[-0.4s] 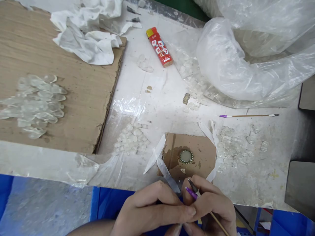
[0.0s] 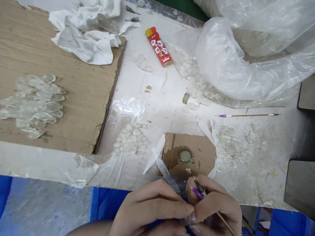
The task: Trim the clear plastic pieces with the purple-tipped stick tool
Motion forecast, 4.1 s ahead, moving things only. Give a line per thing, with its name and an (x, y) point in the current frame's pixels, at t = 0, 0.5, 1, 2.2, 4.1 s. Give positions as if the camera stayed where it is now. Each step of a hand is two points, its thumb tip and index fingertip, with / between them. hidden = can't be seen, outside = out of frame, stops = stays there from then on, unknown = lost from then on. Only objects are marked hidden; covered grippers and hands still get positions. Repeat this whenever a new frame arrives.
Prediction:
purple-tipped wooden stick tool: (214, 209) (212, 208) (263, 210) (209, 196) (229, 219)
clear plastic piece: (188, 218) (190, 218) (233, 203) hidden hidden
clear plastic piece: hidden hidden hidden (161, 176) (179, 204)
left hand: (183, 231)/(199, 212) (185, 226)/(202, 212) (208, 192)/(215, 162) (163, 170)/(182, 172) (195, 225)/(194, 195)
right hand: (183, 222)/(183, 223) (182, 213)/(185, 222) (226, 199)/(222, 207) (197, 168)/(191, 176) (228, 223)/(217, 213)

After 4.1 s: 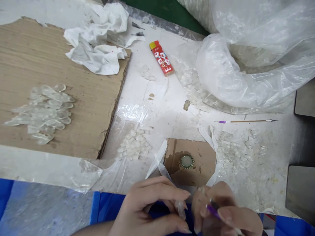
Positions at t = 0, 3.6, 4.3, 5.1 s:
purple-tipped wooden stick tool: (227, 223) (260, 204) (228, 211) (215, 201)
left hand: (196, 229)/(194, 200) (179, 190)/(189, 168) (188, 152)/(197, 153) (184, 202)/(185, 208)
right hand: (227, 227)/(216, 217) (234, 173)/(239, 173) (204, 177)/(198, 179) (201, 172)/(197, 178)

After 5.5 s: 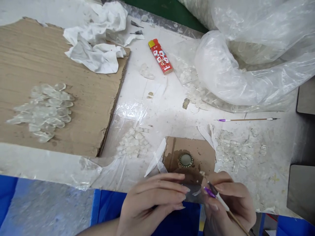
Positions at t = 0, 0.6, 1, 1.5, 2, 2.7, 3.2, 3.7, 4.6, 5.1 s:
purple-tipped wooden stick tool: (226, 208) (230, 209) (240, 222) (228, 229) (223, 229) (216, 203) (213, 210) (212, 207) (212, 214) (213, 215)
clear plastic piece: (182, 198) (179, 198) (184, 204) (183, 208) (183, 209) (180, 209) (184, 214) (184, 220) (184, 228) (187, 227)
left hand: (185, 202)/(192, 203) (185, 212)/(190, 186) (185, 208)/(194, 195) (193, 226)/(191, 195) (196, 230)/(193, 197) (189, 226)/(192, 198) (193, 231)/(195, 200) outside/(201, 206) unknown
right hand: (208, 194)/(213, 191) (222, 217)/(213, 203) (224, 222)/(214, 211) (221, 232)/(207, 222) (215, 229)/(205, 220) (197, 186)/(190, 179) (190, 225)/(181, 220) (191, 231)/(187, 235) (189, 233)/outside (191, 226)/(186, 231)

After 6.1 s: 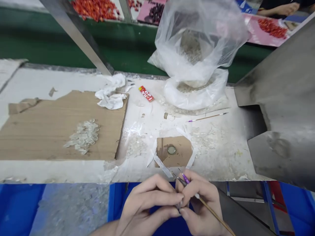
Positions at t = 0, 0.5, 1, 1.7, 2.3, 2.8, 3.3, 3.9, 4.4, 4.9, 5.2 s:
purple-tipped wooden stick tool: (206, 205) outside (238, 205) (193, 134) (205, 146) (187, 164) (184, 164) (189, 129) (184, 132) (188, 129) (190, 126)
clear plastic piece: (179, 206) (216, 231) (200, 198) (170, 139) hidden hidden hidden hidden hidden hidden hidden
clear plastic piece: hidden hidden hidden hidden hidden hidden hidden (167, 147) (163, 147) (169, 148) (160, 142)
left hand: (180, 216)/(187, 199) outside (215, 235)/(225, 199) (173, 149)/(178, 135) (165, 113)/(172, 116) (169, 112)/(172, 120) (158, 118)/(167, 121) (168, 151)/(169, 144) (166, 151)/(171, 142) (170, 150)/(175, 147) (165, 151)/(167, 131)
right hand: (174, 206)/(183, 215) (204, 227)/outside (188, 198)/(203, 217) (164, 139)/(168, 145) (201, 137)/(192, 129) (178, 152)/(176, 153) (176, 152)/(174, 155) (182, 135)/(174, 132) (176, 136)/(169, 139) (184, 135)/(173, 134) (187, 132)/(179, 127)

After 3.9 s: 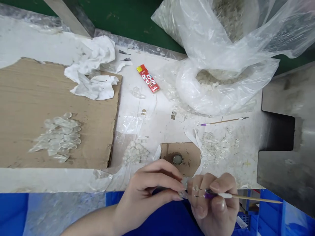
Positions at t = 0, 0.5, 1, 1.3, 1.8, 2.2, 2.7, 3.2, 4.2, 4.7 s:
purple-tipped wooden stick tool: (239, 197) (221, 189) (230, 187) (238, 189) (227, 204) (228, 202) (228, 206) (207, 210) (204, 209) (214, 194)
clear plastic piece: (184, 188) (179, 190) (184, 184) (173, 177) (171, 181) (167, 181) (175, 181) (174, 184) stops
left hand: (183, 189)/(190, 193) (184, 200)/(190, 183) (185, 186)/(194, 185) (177, 183)/(186, 167) (180, 188)/(188, 171) (172, 182)/(179, 168) (179, 189)/(186, 177) (178, 193)/(184, 176) (181, 193)/(184, 177) (184, 195)/(185, 175)
right hand: (219, 195)/(208, 191) (206, 190)/(194, 194) (218, 190)/(201, 186) (226, 188)/(217, 186) (210, 198)/(199, 193) (208, 196)/(198, 192) (208, 199)/(197, 195) (192, 203)/(186, 191) (190, 203)/(184, 192) (199, 181)/(192, 171)

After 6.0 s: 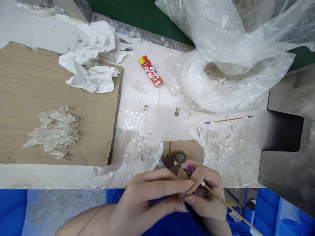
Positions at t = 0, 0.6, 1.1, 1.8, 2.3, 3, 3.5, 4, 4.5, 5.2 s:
purple-tipped wooden stick tool: (219, 198) (218, 200) (216, 198) (211, 199) (215, 201) (210, 207) (247, 187) (207, 193) (202, 191) (211, 190)
clear plastic piece: (182, 195) (185, 201) (180, 197) (179, 195) (183, 197) (180, 195) hidden hidden hidden hidden
left hand: (184, 205)/(200, 185) (180, 203)/(198, 192) (181, 204)/(192, 188) (178, 203)/(193, 186) (183, 199)/(193, 197) (188, 207)/(189, 190) (168, 124)/(174, 123) (170, 122)/(174, 128) (167, 174)/(177, 177) (170, 177)/(184, 167)
right hand: (185, 200)/(186, 203) (176, 199)/(190, 205) (181, 196)/(178, 197) (179, 196)/(177, 196) (185, 201)/(178, 207) (178, 192)/(175, 194) (235, 154)/(230, 151) (193, 164)/(189, 168) (191, 166)/(188, 176) (195, 166)/(195, 179)

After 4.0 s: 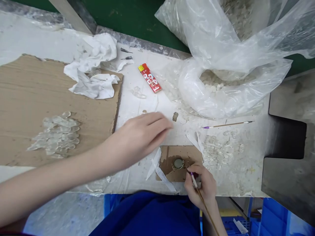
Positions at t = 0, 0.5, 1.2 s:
left hand: (166, 128)/(170, 134) (162, 180)/(172, 184) (165, 183)/(178, 174)
right hand: (190, 170)/(185, 174) (188, 171)/(184, 182) (191, 172)/(191, 187)

